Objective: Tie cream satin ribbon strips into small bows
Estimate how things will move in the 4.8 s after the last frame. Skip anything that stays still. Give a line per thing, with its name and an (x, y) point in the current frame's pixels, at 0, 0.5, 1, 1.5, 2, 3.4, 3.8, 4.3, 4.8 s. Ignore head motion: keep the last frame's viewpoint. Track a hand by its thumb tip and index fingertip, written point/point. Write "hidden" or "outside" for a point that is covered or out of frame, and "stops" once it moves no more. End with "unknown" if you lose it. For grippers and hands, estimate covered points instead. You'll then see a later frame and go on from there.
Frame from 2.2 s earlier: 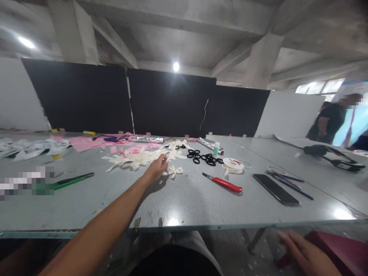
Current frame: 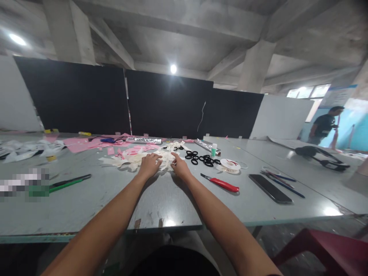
left hand: (162, 160)/(162, 158) (168, 162)/(168, 166) (168, 162)/(168, 167) (169, 165)/(170, 168) (168, 159)/(167, 166) stops
right hand: (173, 165)/(171, 154) (178, 156)/(176, 154) (172, 164)/(170, 156) (173, 165)/(172, 158) (174, 162)/(174, 156) (171, 161)/(171, 164) (171, 162)/(171, 165) (172, 162)/(173, 166) (174, 159)/(172, 157)

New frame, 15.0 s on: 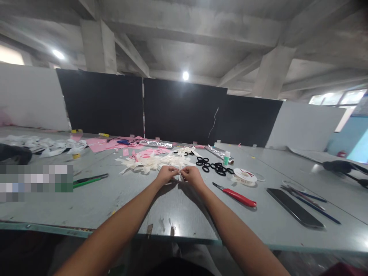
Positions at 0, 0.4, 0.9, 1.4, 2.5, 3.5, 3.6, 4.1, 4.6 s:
black elastic hair tie: hidden hidden hidden hidden (205, 165) (181, 168) (182, 167) (182, 169) (182, 170)
right hand: (181, 172)/(180, 175) (181, 172)/(180, 174) (184, 169)/(183, 171) (192, 168)/(190, 167) (204, 168)/(202, 165) (183, 166)/(182, 167) (185, 166)/(184, 166) (184, 167)/(183, 167) (182, 169)/(181, 167)

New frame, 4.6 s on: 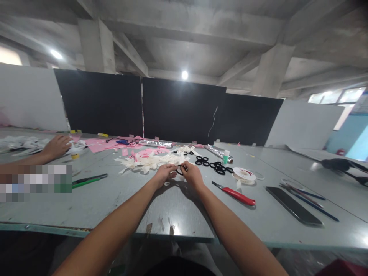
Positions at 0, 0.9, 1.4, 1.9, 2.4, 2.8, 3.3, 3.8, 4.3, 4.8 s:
cream satin ribbon bow: (177, 171) (177, 171) (178, 167) (179, 163) (177, 167) (179, 168) (182, 169) stops
right hand: (182, 168)/(180, 167) (181, 169)/(180, 167) (175, 171)/(175, 166) (181, 166)/(180, 165) (179, 168)/(179, 167) (180, 167)/(180, 169) (180, 170)/(182, 174) (181, 165)/(181, 170) stops

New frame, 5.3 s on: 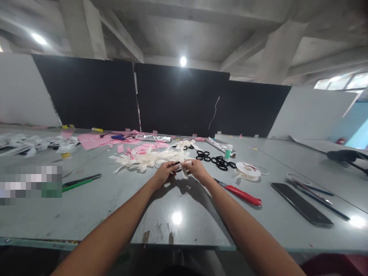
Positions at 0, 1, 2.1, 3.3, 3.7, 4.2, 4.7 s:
cream satin ribbon bow: (183, 167) (192, 142) (176, 146) (187, 145) stops
black elastic hair tie: (178, 167) (190, 145) (178, 147) (190, 146) stops
left hand: (180, 166)/(179, 167) (180, 166)/(181, 166) (182, 171)/(184, 171) (177, 167)/(179, 166) (152, 159)/(151, 159) (152, 154)/(152, 155) (155, 154)/(154, 157)
right hand: (182, 163)/(182, 167) (192, 139)/(194, 141) (180, 145)/(176, 143) (184, 150)/(182, 151) (188, 167)/(190, 171) (184, 170)/(182, 171) (180, 174)/(179, 176)

